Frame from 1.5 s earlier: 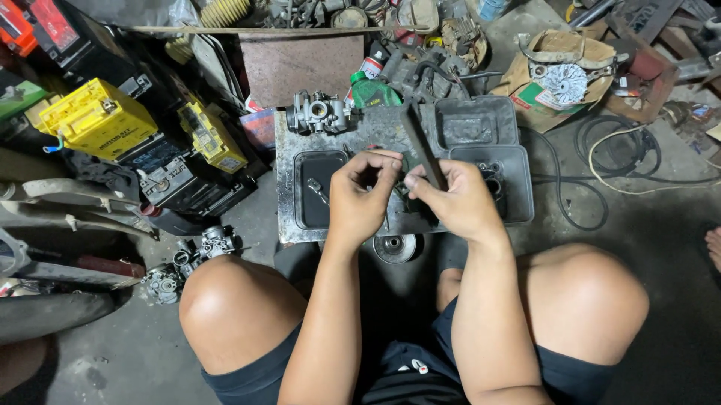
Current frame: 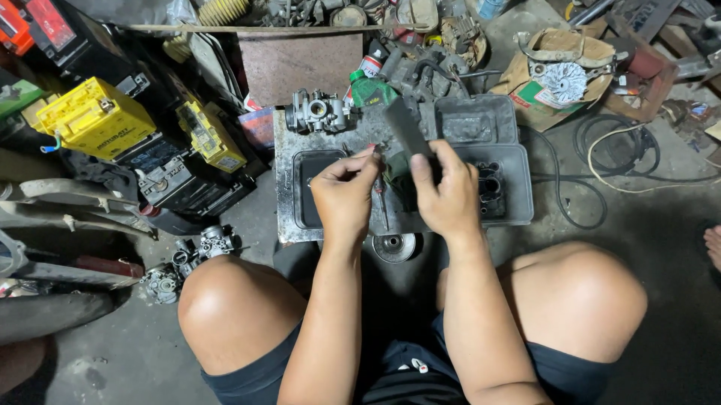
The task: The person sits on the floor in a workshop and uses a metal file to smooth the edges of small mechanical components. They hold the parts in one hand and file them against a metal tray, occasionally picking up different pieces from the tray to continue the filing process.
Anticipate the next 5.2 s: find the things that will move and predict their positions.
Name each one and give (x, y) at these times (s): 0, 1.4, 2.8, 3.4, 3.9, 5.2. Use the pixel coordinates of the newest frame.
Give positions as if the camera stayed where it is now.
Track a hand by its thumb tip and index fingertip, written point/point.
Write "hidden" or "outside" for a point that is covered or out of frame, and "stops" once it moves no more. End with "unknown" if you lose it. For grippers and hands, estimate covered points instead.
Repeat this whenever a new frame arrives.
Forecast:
flat dark metal file: (410, 135) (384, 143) (393, 143) (395, 143) (397, 138) (385, 148)
left hand: (375, 158)/(375, 158) (366, 154)/(373, 155) (361, 153)/(369, 155) stops
right hand: (413, 155)/(417, 155) (380, 159)/(389, 159) (390, 160)/(394, 160) (390, 157)/(401, 152) (393, 155)/(400, 155) (384, 163)/(397, 156)

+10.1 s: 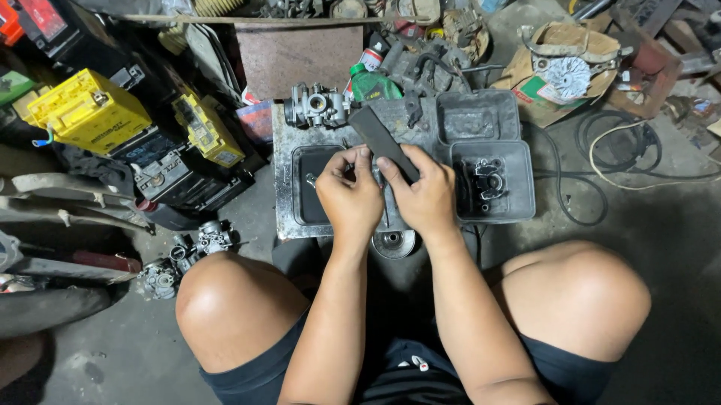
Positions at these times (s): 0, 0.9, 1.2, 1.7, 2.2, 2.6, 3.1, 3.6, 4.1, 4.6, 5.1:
flat dark metal file: (384, 143) (387, 143) (384, 144) (380, 144) (382, 144) (384, 143) (396, 139) (398, 135) (394, 139) (385, 147) (389, 145)
right hand: (378, 161)/(388, 153) (382, 157)/(400, 148) (381, 161)/(382, 160) (380, 161)/(381, 164) (380, 162)/(385, 157) (378, 159)/(390, 149) (389, 154)/(403, 145) (398, 153)/(404, 148) (392, 156)/(398, 157) (383, 166)/(385, 167) (385, 161)/(388, 162)

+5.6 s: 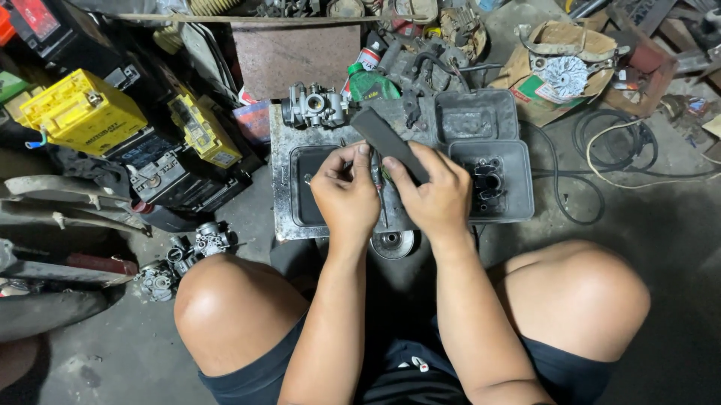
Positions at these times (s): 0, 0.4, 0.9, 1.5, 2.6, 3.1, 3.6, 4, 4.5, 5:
flat dark metal file: (390, 145) (395, 132) (418, 132) (401, 136) stops
tiny metal carburetor part: (366, 143) (364, 141) (338, 138) (338, 140) (379, 146) (386, 146) (388, 148) (387, 148) (380, 148) (374, 150)
left hand: (362, 149)/(370, 151) (357, 147)/(365, 151) (340, 145)/(344, 146) (336, 145)/(341, 147) (374, 147)/(370, 154) (383, 150)/(383, 150) (386, 151)/(382, 153) (387, 152)/(382, 153) (378, 152)/(375, 154) (373, 153)/(370, 157)
right hand: (389, 158)/(401, 147) (403, 156)/(399, 164) (420, 157)/(425, 137) (404, 163)/(411, 142) (402, 135)/(404, 133) (482, 114)/(484, 117) (480, 115)/(484, 115) (475, 108)/(478, 108) (410, 117)/(416, 114) (411, 114)/(424, 112)

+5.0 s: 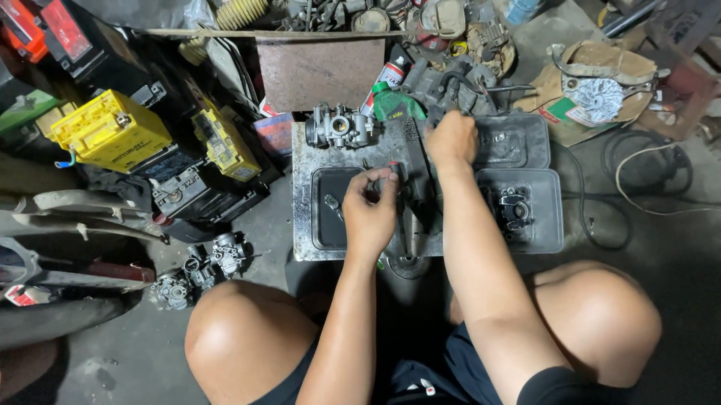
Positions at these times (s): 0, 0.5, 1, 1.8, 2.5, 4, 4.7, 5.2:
tiny metal carburetor part: (392, 171) (368, 156) (355, 163) (369, 166) (373, 167) (378, 167) (400, 172) (411, 177)
dark scrap of sandpaper: (429, 127) (399, 163) (408, 198) (408, 198) (408, 198) (408, 198) (429, 200) (441, 195)
green cloth rag: hidden hidden hidden (442, 188) (455, 215) (456, 242) (459, 224) (449, 219)
left hand: (391, 175)/(387, 178) (369, 161)/(370, 158) (352, 164)/(357, 171) (366, 165)/(372, 175) (371, 167)/(377, 178) (376, 168)/(381, 177) (399, 175)/(402, 185) (411, 181)/(413, 191)
right hand: (431, 129)/(444, 127) (399, 172)/(408, 130) (400, 190)/(410, 151) (445, 186)/(457, 181) (462, 200)/(473, 197) (438, 227)/(433, 213) (446, 208)/(441, 192) (434, 218)/(429, 206)

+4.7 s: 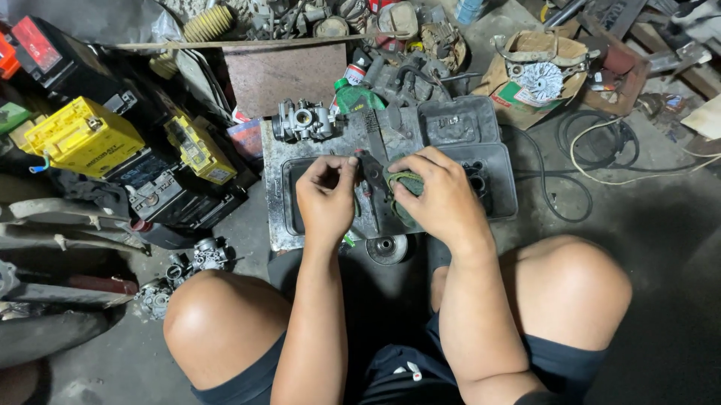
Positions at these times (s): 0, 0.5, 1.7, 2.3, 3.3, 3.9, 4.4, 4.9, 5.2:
tiny metal carburetor part: (353, 158) (364, 163) (332, 157) (346, 162) (359, 172) (341, 162) hidden hidden hidden
dark scrap of sandpaper: (371, 170) (383, 167) (360, 165) (373, 180) (383, 190) (371, 176) (358, 167) (367, 177) (366, 165)
green cloth rag: (407, 196) (396, 191) (408, 217) (422, 225) (426, 212) (411, 229) (399, 230) (402, 228) (404, 223)
left hand: (352, 160)/(355, 169) (364, 166)/(367, 175) (329, 158)/(336, 165) (345, 164)/(349, 169) (361, 172)/(362, 183) (342, 162)/(346, 170) (385, 175)/(336, 158) (348, 158)/(333, 173) (305, 156)/(314, 175)
right hand: (398, 187)/(392, 173) (387, 197)/(381, 185) (399, 203)/(396, 191) (396, 206)/(406, 189) (408, 181)/(416, 171) (388, 202)/(396, 214) (379, 201)/(387, 212) (385, 196)/(386, 210) (393, 192)/(391, 205)

